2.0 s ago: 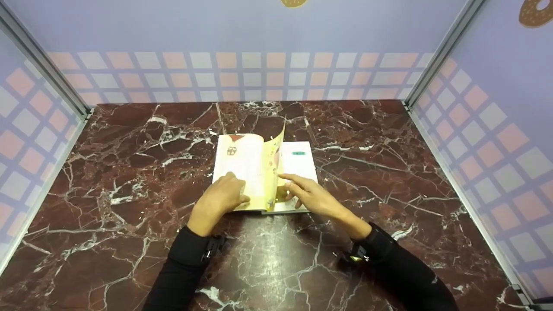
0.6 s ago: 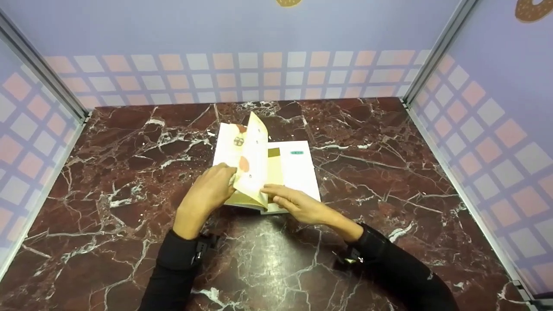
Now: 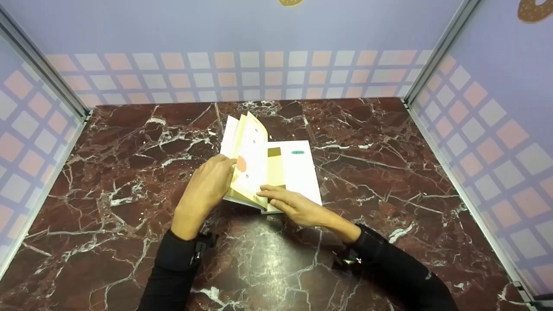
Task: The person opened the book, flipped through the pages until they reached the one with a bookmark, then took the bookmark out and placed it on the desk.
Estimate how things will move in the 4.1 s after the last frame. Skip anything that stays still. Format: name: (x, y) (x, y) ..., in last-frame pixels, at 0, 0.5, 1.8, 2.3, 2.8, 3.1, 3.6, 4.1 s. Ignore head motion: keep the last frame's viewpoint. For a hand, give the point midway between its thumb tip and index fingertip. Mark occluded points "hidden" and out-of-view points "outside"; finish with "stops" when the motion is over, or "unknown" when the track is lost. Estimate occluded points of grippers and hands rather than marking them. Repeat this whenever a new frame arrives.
left hand: (231, 164) (231, 161) (249, 187) (254, 194) (252, 195) (252, 193) (253, 195) (251, 199)

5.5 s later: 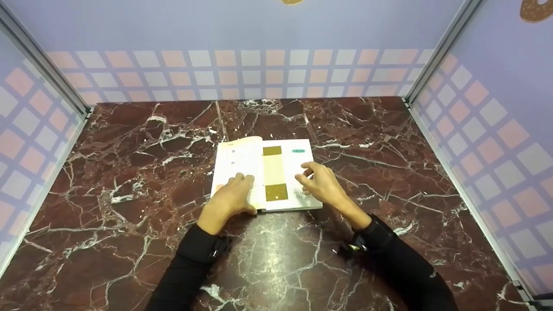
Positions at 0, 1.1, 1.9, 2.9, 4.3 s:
right hand: (295, 168) (286, 176) (283, 178) (278, 184) (276, 189)

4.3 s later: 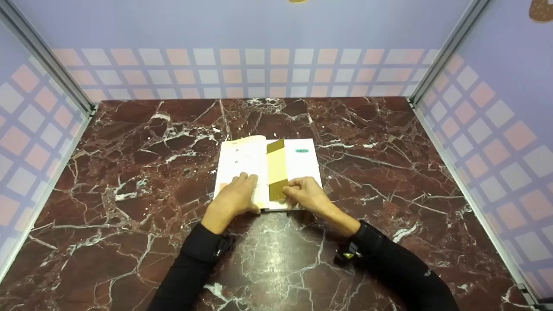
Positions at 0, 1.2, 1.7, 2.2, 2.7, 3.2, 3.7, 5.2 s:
yellow bookmark with gold ends: (277, 169) (284, 151) (293, 143) (312, 132) (324, 127) (339, 126) (350, 130) (350, 152)
right hand: (280, 189) (292, 175) (302, 167) (320, 156) (331, 153) (347, 148) (358, 152) (358, 168)

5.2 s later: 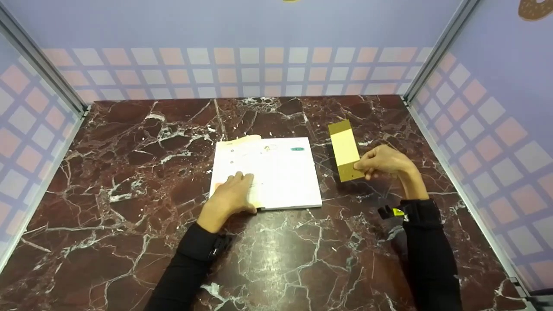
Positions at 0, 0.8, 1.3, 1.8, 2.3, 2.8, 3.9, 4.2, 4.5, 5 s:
yellow bookmark with gold ends: (346, 150) (339, 164) (337, 168) stops
right hand: (353, 166) (349, 179) (347, 180) (346, 179) (345, 180) (345, 180) (346, 181) (346, 181) (345, 179) (344, 172)

